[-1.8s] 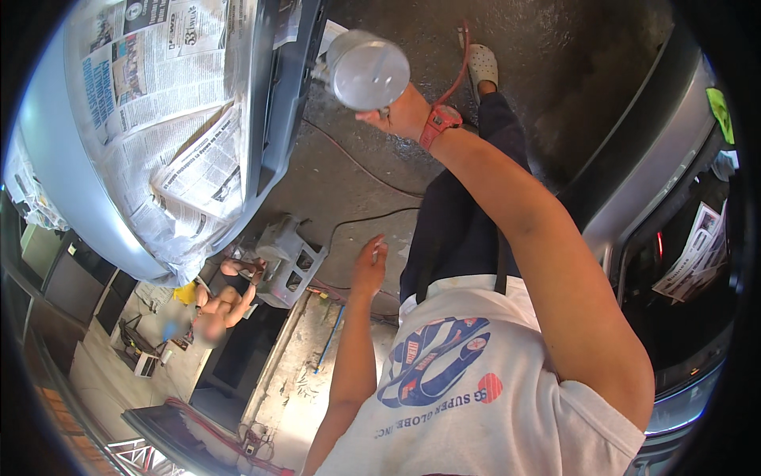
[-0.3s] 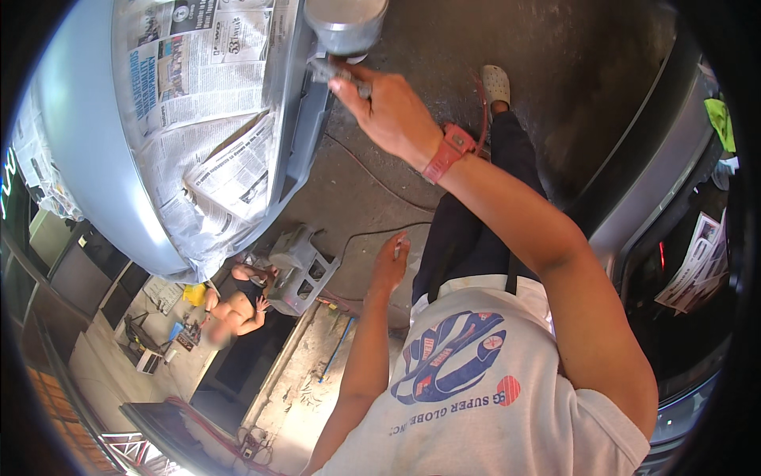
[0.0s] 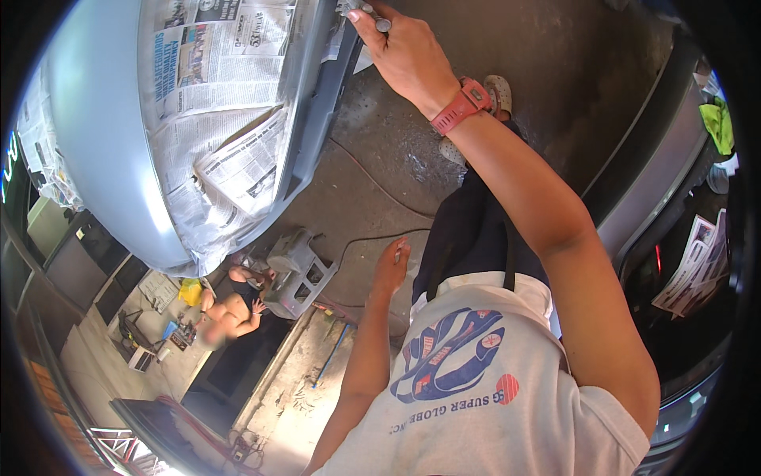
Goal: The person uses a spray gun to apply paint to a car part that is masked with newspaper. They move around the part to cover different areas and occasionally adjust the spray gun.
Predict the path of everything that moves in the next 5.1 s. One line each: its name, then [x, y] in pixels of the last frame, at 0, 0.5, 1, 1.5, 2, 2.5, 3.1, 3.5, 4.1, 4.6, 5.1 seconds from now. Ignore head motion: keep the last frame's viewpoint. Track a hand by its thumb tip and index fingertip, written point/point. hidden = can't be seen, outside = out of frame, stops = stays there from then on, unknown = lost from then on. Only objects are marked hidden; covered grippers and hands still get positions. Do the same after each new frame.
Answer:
metal spray gun with paint cup: [360, 10] [339, 81] [383, 31] [274, 66] [118, 84] hidden hidden hidden [32, 189] [55, 202] [72, 216]
red air hose: [487, 125] [483, 144] [441, 221] [461, 191] [405, 137] [272, 49] [254, 68] [225, 158] [200, 180] [195, 174] [192, 168]
left hand: [407, 245]/[404, 238] [403, 246]/[401, 238] [406, 205]/[415, 188] [400, 157]/[408, 138] [383, 143]/[433, 105] [389, 212]/[394, 219] [364, 290]/[363, 295] [296, 326]/[304, 323] [252, 338]/[264, 332] [248, 312]/[256, 307] [252, 308]/[261, 304]
right hand: [348, 19]/[362, 14] [330, 102]/[340, 99] [362, 71]/[365, 57] [283, 121]/[288, 101] [120, 110]/[164, 118] unknown

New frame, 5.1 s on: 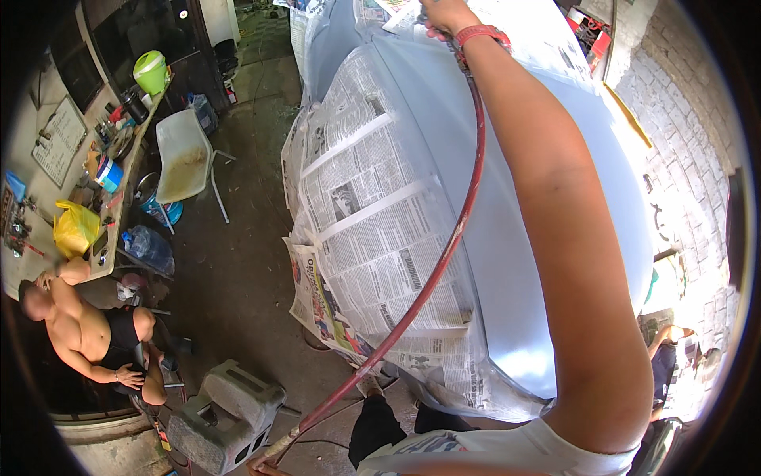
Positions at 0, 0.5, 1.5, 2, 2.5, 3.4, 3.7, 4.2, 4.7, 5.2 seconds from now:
metal spray gun with paint cup: [433, 19] [493, 30] [610, 74] [541, 52] [445, 28] [592, 80] [624, 91] [546, 65] [454, 44] [569, 81]
red air hose: [433, 280] [475, 288] [527, 286] [525, 299] [479, 290] [520, 288] [537, 293] [517, 311] [481, 319] [515, 316]
left hand: [264, 465]/[261, 462] [264, 451]/[265, 447] [310, 442]/[303, 436] [289, 444]/[281, 438] [295, 471]/[273, 456] [318, 450]/[309, 442] [316, 450]/[305, 441] [287, 458]/[274, 448] [266, 458]/[263, 456] [312, 459]/[298, 455]
right hand: outside/[424, 16] [482, 17]/[486, 34] [596, 65]/[595, 86] [542, 38]/[542, 61] outside/[446, 17] [594, 69]/[586, 84] [614, 86]/[610, 104] [548, 50]/[545, 76] [458, 17]/[461, 55] [574, 65]/[568, 87]

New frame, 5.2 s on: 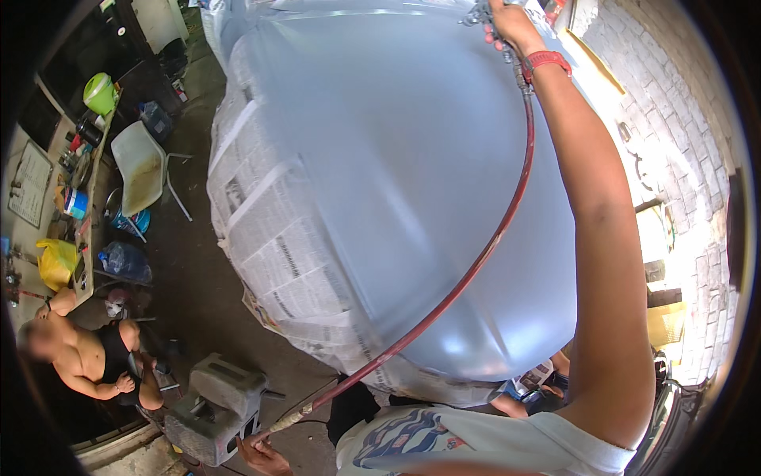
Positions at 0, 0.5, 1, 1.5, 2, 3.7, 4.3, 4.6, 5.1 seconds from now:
metal spray gun with paint cup: [486, 13] [570, 42] [526, 35] [334, 17] [424, 21] [402, 32] [425, 42] [531, 59] [590, 79]
red air hose: [461, 286] [490, 275] [485, 297] [408, 298] [440, 308] [433, 301] [438, 317] [488, 306] [535, 283]
left hand: [259, 442]/[254, 439] [287, 462]/[281, 455] [256, 441]/[250, 434] [234, 451]/[231, 448] [249, 449]/[248, 446] outside [271, 472]/[273, 465] [300, 468]/[295, 465] [369, 467]/[351, 464]
right hand: outside/[487, 20] [571, 29]/[563, 47] [527, 18]/[524, 46] outside/[341, 22] outside/[430, 31] outside/[408, 37] [419, 12]/[424, 48] [538, 35]/[532, 59] [600, 64]/[592, 72]

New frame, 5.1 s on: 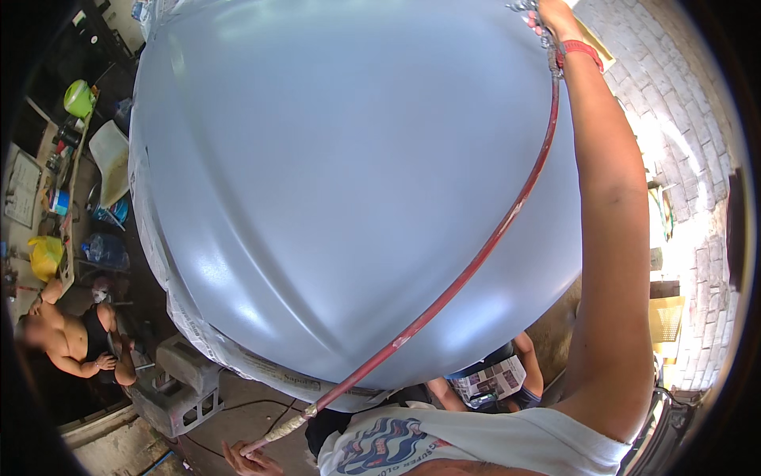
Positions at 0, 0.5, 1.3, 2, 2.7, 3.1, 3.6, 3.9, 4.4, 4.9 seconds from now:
metal spray gun with paint cup: [531, 11] [521, 6] [127, 83] outside [583, 21] outside [134, 91] [157, 87] [505, 13] [603, 48]
red air hose: [471, 269] [464, 299] [340, 313] [417, 312] [468, 305] [411, 335] [333, 333] [369, 346] [421, 338] [471, 300]
left hand: [245, 448]/[240, 442] [238, 453]/[236, 447] [211, 456]/[216, 451] [219, 442]/[226, 432] [233, 440]/[233, 437] [207, 439]/[216, 428] [197, 445]/[197, 438] [199, 440]/[201, 434] [209, 431]/[218, 418] [242, 433]/[236, 423]
right hand: outside/[533, 3] outside/[513, 20] [108, 65]/[140, 83] outside/[457, 2] [566, 16]/[565, 46] outside/[430, 22] [113, 70]/[147, 101] [131, 70]/[172, 87] outside/[500, 32] [593, 38]/[582, 55]

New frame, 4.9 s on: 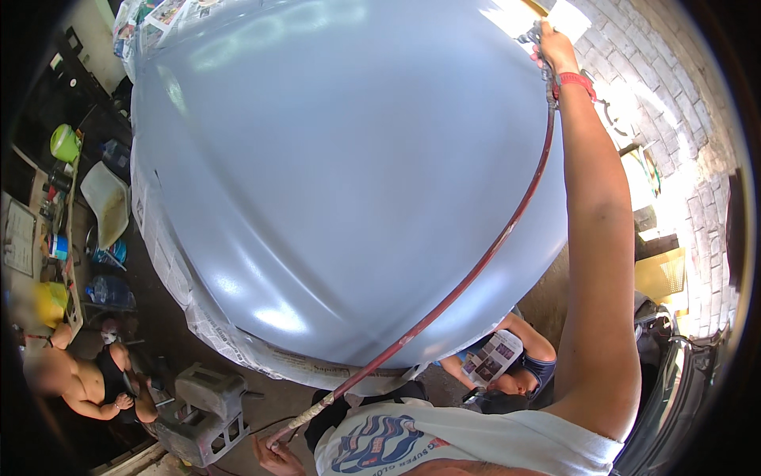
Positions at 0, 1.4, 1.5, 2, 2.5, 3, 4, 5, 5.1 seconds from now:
metal spray gun with paint cup: [551, 26] [233, 111] [270, 89] [525, 41] [584, 57] [417, 68] [419, 105] [572, 77] [568, 79]
red air hose: [470, 278] [414, 357] [418, 355] [469, 322] [487, 292] [434, 356] [440, 379] [499, 325] [497, 328]
left hand: [273, 441]/[266, 434] [229, 453]/[230, 446] [231, 450]/[233, 443] [264, 439]/[271, 432] [289, 436]/[284, 432] [244, 449]/[250, 439] [244, 446]/[249, 436] [299, 441]/[296, 439] [292, 440]/[291, 438]
right hand: [540, 19]/[533, 37] [189, 114]/[234, 134] [240, 87]/[282, 109] [517, 29]/[515, 55] [566, 53]/[563, 76] [397, 60]/[413, 104] [405, 98]/[422, 135] [563, 72]/[564, 103] [556, 72]/[557, 106]

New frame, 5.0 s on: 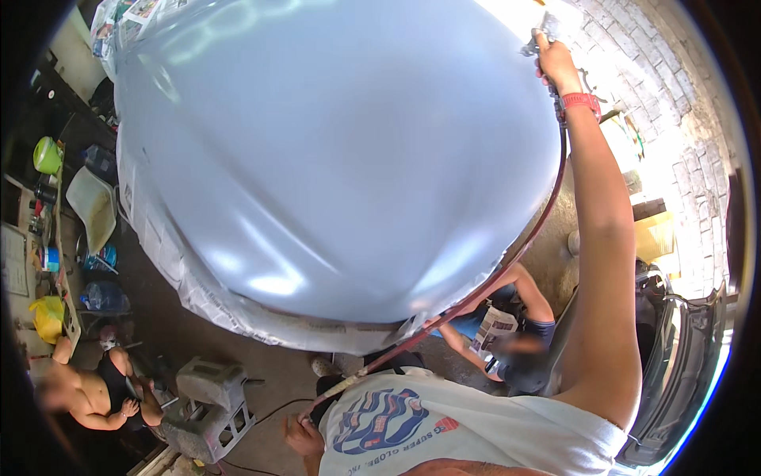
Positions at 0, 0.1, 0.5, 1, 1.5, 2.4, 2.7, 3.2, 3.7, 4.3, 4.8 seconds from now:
metal spray gun with paint cup: [543, 35] [539, 35] [371, 76] [149, 237] [466, 76] [572, 64] [517, 84] [239, 268] [427, 223] [583, 111] [590, 118]
red air hose: [495, 278] [493, 282] [440, 337] [408, 362] [458, 339] [493, 271] [483, 318] [418, 371] [453, 375] [502, 319] [500, 315]
left hand: [306, 418]/[303, 417] [299, 418]/[298, 417] [269, 439]/[274, 430] [261, 451]/[257, 445] [275, 435]/[280, 427] [328, 418]/[324, 420] [303, 431]/[303, 433] [275, 457]/[270, 447] [281, 446]/[276, 438] [321, 425]/[316, 425] [327, 421]/[322, 419]
right hand: [535, 30]/[538, 59] [528, 29]/[531, 61] [359, 59]/[388, 107] [125, 246]/[185, 243] [455, 69]/[458, 105] [563, 57]/[560, 81] [509, 80]/[507, 112] [216, 284]/[279, 284] [413, 233]/[418, 238] [582, 103]/[569, 121] [579, 113]/[575, 138]

